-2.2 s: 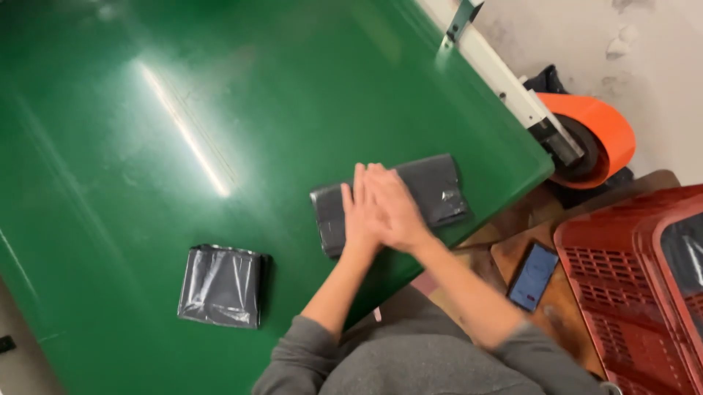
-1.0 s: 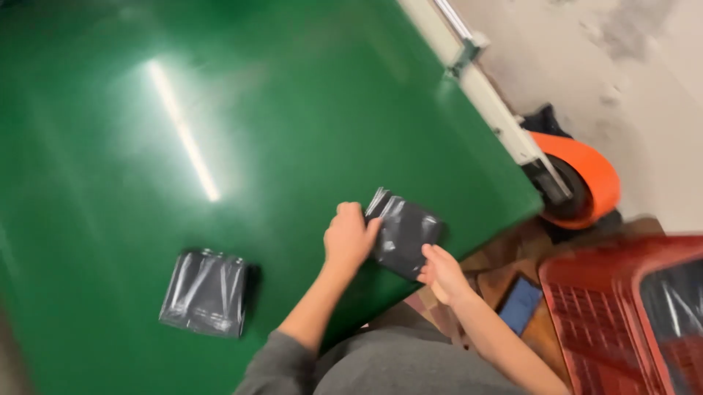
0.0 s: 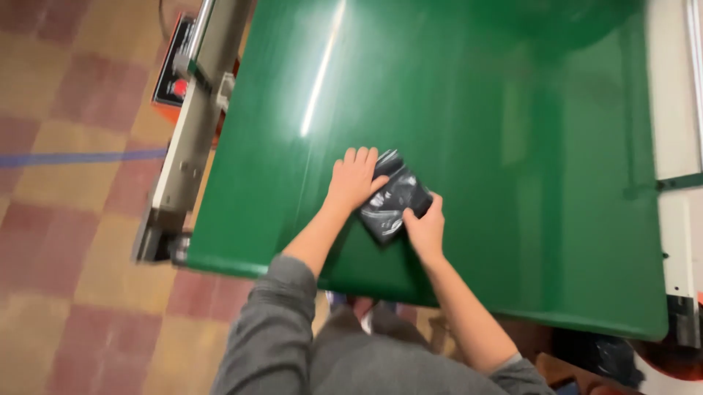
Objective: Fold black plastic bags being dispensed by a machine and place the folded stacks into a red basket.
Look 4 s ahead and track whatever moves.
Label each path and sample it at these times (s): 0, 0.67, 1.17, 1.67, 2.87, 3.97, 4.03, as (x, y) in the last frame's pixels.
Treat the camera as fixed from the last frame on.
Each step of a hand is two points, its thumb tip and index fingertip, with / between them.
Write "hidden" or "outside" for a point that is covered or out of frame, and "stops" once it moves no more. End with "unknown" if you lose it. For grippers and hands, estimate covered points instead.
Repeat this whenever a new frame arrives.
black plastic bag: (394, 202) (492, 244) outside outside hidden hidden hidden
black plastic bag: (387, 197) (502, 250) outside outside hidden hidden hidden
black plastic bag: hidden hidden hidden hidden (512, 187) (450, 206) (451, 205)
left hand: (386, 181)/(371, 156) (495, 223)/(505, 206) unknown
right hand: (408, 210)/(425, 195) (570, 282)/(592, 259) outside outside (596, 274)/(610, 269) (523, 148)/(538, 129) (521, 150)/(534, 136)

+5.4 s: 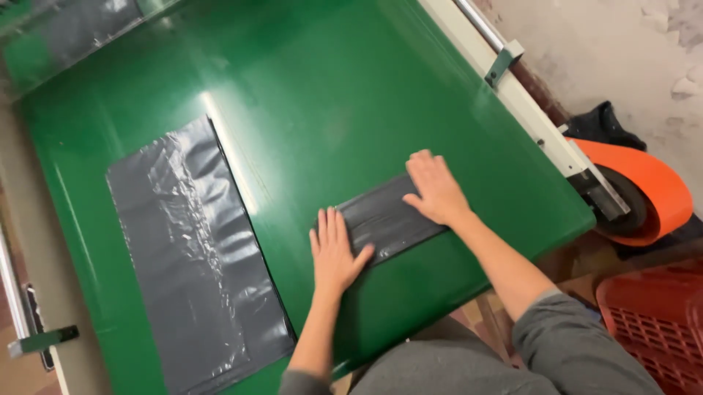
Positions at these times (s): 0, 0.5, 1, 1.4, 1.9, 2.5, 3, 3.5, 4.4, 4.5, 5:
black plastic bag: (384, 222) (414, 231) (433, 226) (445, 196) stops
black plastic bag: (198, 258) (198, 258) (198, 258) (173, 300) (173, 314) (211, 260) (227, 256) (206, 261) (277, 253) (290, 253) (350, 246)
left hand: (373, 249)/(339, 215) (389, 245)/(393, 264) (382, 226)/(364, 232) (266, 383)/(220, 359) outside (114, 258)/(112, 253) (131, 241)/(115, 240) (114, 286)/(155, 261) (248, 264)/(263, 269) (250, 252)/(263, 258) (303, 240)/(294, 233)
right hand: (402, 202)/(406, 165) (418, 282)/(410, 267) (457, 246)/(453, 247) (302, 326)/(296, 332) (267, 357)/(262, 320) (255, 209)/(263, 221) (229, 200)/(226, 176) (232, 263)/(218, 261) (295, 293)/(287, 293) (314, 265)/(308, 266) (377, 240)/(384, 233)

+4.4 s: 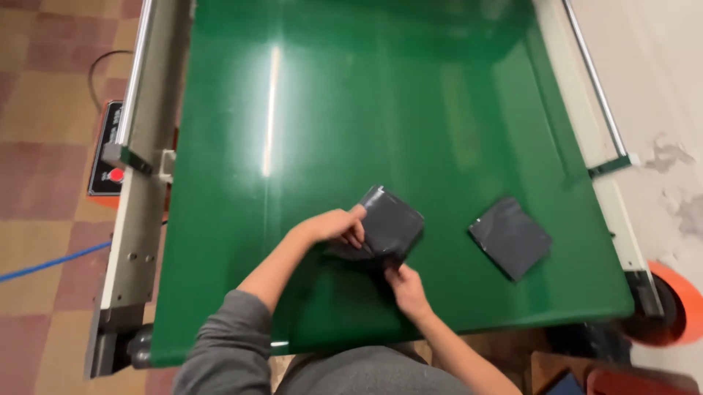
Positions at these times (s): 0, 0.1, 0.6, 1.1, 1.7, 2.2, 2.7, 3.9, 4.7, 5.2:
black plastic bag: (510, 238) (510, 238) (510, 238) (493, 240) (499, 254) outside outside hidden hidden hidden
black plastic bag: (381, 228) (383, 233) (443, 254) (497, 234) (504, 251) outside outside hidden hidden hidden
black plastic bag: hidden hidden hidden hidden hidden hidden hidden (496, 192) (493, 249) (445, 243)
left hand: (361, 224)/(362, 234) (365, 215)/(363, 225) (456, 231)/(451, 222) (514, 212)/(502, 207) (531, 237)/(536, 224) (574, 331)/(597, 309) (449, 302)/(453, 282) (490, 359)/(499, 321) (465, 340)/(467, 330) (397, 185)/(387, 183)
right hand: (387, 270)/(378, 266) (407, 255)/(399, 253) (479, 262)/(480, 260) (541, 239)/(566, 237) (546, 254)/(595, 231) outside outside (556, 275)/(587, 270) (627, 322)/(592, 321) (496, 188)/(507, 185)

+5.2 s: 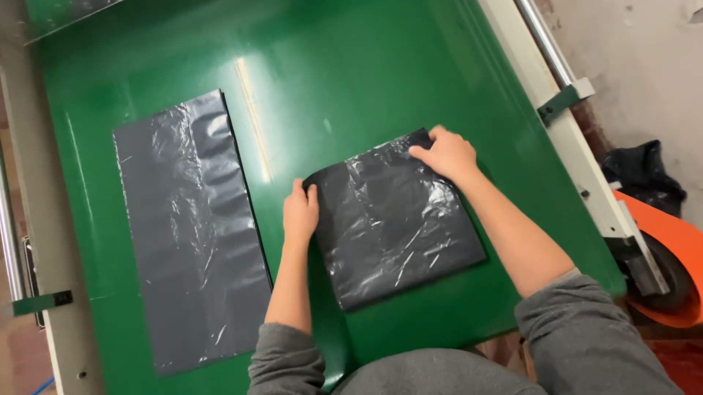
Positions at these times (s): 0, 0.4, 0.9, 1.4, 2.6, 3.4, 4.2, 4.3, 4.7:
black plastic bag: (393, 219) (395, 222) (384, 229) (403, 225) (398, 213) (468, 206) stops
black plastic bag: (191, 230) (191, 230) (191, 230) (191, 230) (191, 230) (191, 256) (217, 276) (224, 257) (211, 247)
left hand: (313, 183)/(305, 183) (363, 210)/(350, 198) (309, 236)/(330, 226) (405, 231)/(395, 201) (378, 206)/(364, 210) (315, 316)/(277, 292) (182, 216)/(181, 212) (189, 204)/(185, 202) (182, 196)/(173, 196)
right hand: (415, 149)/(427, 140) (408, 152)/(407, 141) (443, 238)/(440, 234) (398, 242)/(394, 212) (429, 222)/(421, 217) (312, 271)/(319, 265) (340, 164)/(330, 196) (322, 157)/(319, 183) (282, 179)/(280, 156)

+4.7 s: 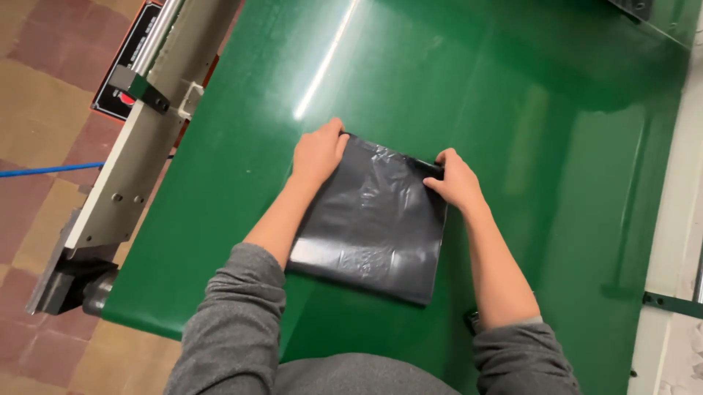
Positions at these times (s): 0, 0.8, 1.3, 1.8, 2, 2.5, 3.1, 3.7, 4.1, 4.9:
black plastic bag: (472, 320) (472, 320) (472, 320) (472, 320) (472, 320) (595, 345) (533, 305) outside outside hidden
black plastic bag: (371, 219) (388, 259) (401, 289) (446, 320) (468, 338) outside (615, 364) outside outside outside
left hand: (348, 138)/(338, 131) (323, 238)/(314, 210) (346, 296)/(348, 290) (418, 271)/(405, 273) (438, 286)/(427, 272) (618, 348)/(605, 326) (555, 303)/(538, 274) outside outside outside
right hand: (426, 179)/(440, 159) (425, 284)/(426, 279) (371, 313)/(370, 287) (439, 327)/(434, 318) (451, 333)/(446, 321) (639, 381)/(666, 383) (585, 345)/(617, 340) outside outside outside

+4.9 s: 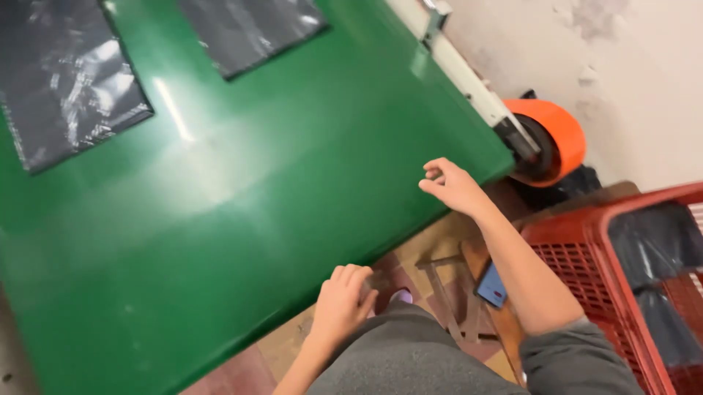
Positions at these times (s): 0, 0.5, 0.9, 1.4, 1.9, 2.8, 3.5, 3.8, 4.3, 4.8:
black plastic bag: (250, 24) (250, 24) (318, 129) (304, 143) (300, 173) (293, 170) (325, 169) (311, 174) (342, 172) (337, 199)
left hand: (374, 292)/(368, 270) (372, 279)/(358, 244) (350, 263)/(341, 241) (324, 287)/(319, 272) (214, 166)/(211, 165) (216, 209)/(257, 181) (333, 185)/(304, 158) (302, 234)/(271, 201) (306, 168)/(311, 188) (263, 245)/(240, 237)
right hand: (423, 185)/(428, 169) (421, 147)/(443, 133) (423, 171)/(434, 158) (407, 172)/(399, 172) (302, 93)/(306, 103) (323, 147)/(318, 143) (298, 170)/(294, 140) (335, 160)/(335, 123) (363, 198)/(354, 196) (358, 204)/(352, 207)

